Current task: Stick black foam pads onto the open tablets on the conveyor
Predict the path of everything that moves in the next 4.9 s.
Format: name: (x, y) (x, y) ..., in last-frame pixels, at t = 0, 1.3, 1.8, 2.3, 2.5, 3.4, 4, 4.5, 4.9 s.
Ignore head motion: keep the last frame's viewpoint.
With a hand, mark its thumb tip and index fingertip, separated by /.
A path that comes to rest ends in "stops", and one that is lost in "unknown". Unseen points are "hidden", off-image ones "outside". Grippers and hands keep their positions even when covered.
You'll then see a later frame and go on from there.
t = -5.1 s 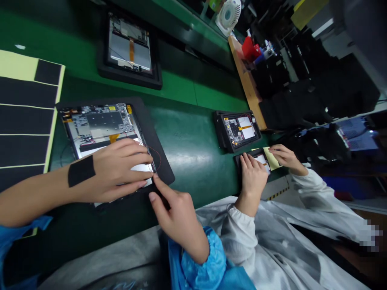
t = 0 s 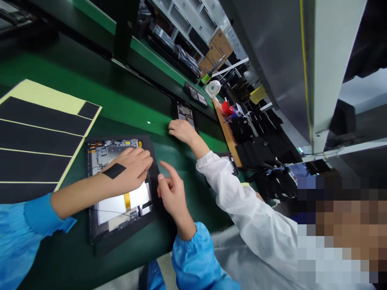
open tablet in black tray: (120, 189) hidden hidden outside stops
open tablet in black tray: (15, 28) (15, 28) (15, 28) (15, 28) (15, 28) (158, 114) (139, 168) (138, 165) (132, 166)
yellow sheet of black foam pads: (36, 151) (36, 151) (36, 151) (107, 171) (63, 193) (88, 204) outside stops

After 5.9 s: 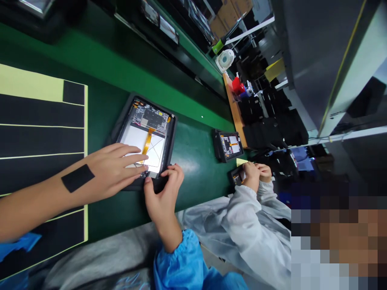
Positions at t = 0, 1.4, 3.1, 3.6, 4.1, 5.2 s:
small black foam strip: hidden hidden (125, 206) (126, 210) (175, 150) (157, 168)
right hand: (153, 178)/(161, 175) (156, 181)/(145, 180) (122, 202)/(123, 210) (118, 203)/(120, 212) (183, 155)/(178, 154) (173, 183)/(154, 169)

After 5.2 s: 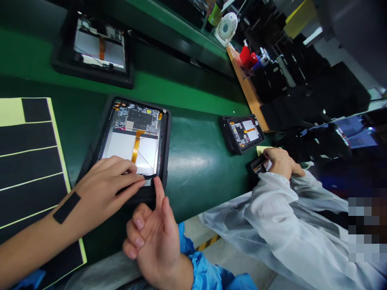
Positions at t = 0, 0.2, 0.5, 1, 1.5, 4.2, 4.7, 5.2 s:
small black foam strip: hidden hidden hidden hidden hidden outside outside (153, 184)
left hand: (140, 179)/(143, 181) (146, 174)/(141, 178) (145, 172)/(137, 179) (145, 171)/(138, 179) (140, 182)/(152, 180) unknown
right hand: (165, 196)/(151, 176) (166, 194)/(152, 177) (169, 193)/(151, 177) (173, 193)/(151, 179) (178, 195)/(159, 177) outside outside (167, 200)/(169, 173)

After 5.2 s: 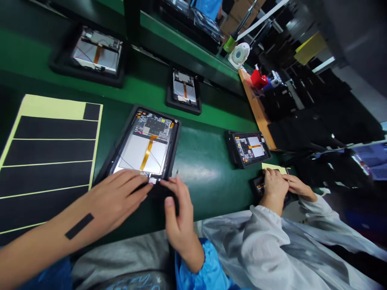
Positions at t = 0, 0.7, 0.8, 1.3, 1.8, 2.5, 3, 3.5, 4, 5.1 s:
small black foam strip: (158, 181) (157, 181) (159, 180) (168, 165) (164, 167) (162, 168) (161, 169) (161, 169) stops
left hand: (146, 201)/(150, 185) (135, 184)/(148, 182) (140, 180)/(150, 178) (168, 148)/(162, 151) (171, 147)/(166, 153) (161, 154)/(163, 163) (164, 153)/(160, 162) (164, 154)/(159, 163) (167, 139)/(165, 146) (164, 146)/(163, 155)
right hand: (168, 199)/(173, 174) (155, 203)/(159, 176) (160, 201)/(165, 175) (169, 180)/(169, 162) (153, 196)/(161, 167) (146, 204)/(159, 171) (143, 207)/(157, 170) (143, 205)/(157, 171) (143, 204)/(158, 170) (148, 201)/(160, 170)

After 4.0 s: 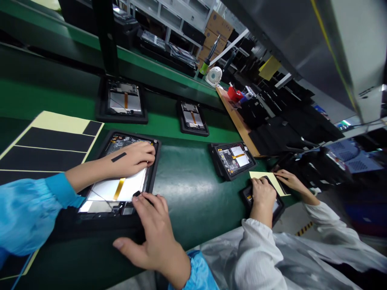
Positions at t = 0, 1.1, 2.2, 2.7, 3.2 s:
small black foam strip: (137, 194) (139, 194) (140, 181) (144, 174) (144, 178)
left hand: (145, 160)/(144, 168) (141, 168)/(143, 177) (141, 163)/(143, 175) (146, 172)/(143, 174) (145, 166)/(145, 173)
right hand: (114, 242)/(131, 197) (118, 238)/(134, 196) (143, 183)/(143, 183) (144, 175)/(145, 175) (142, 190)/(145, 179)

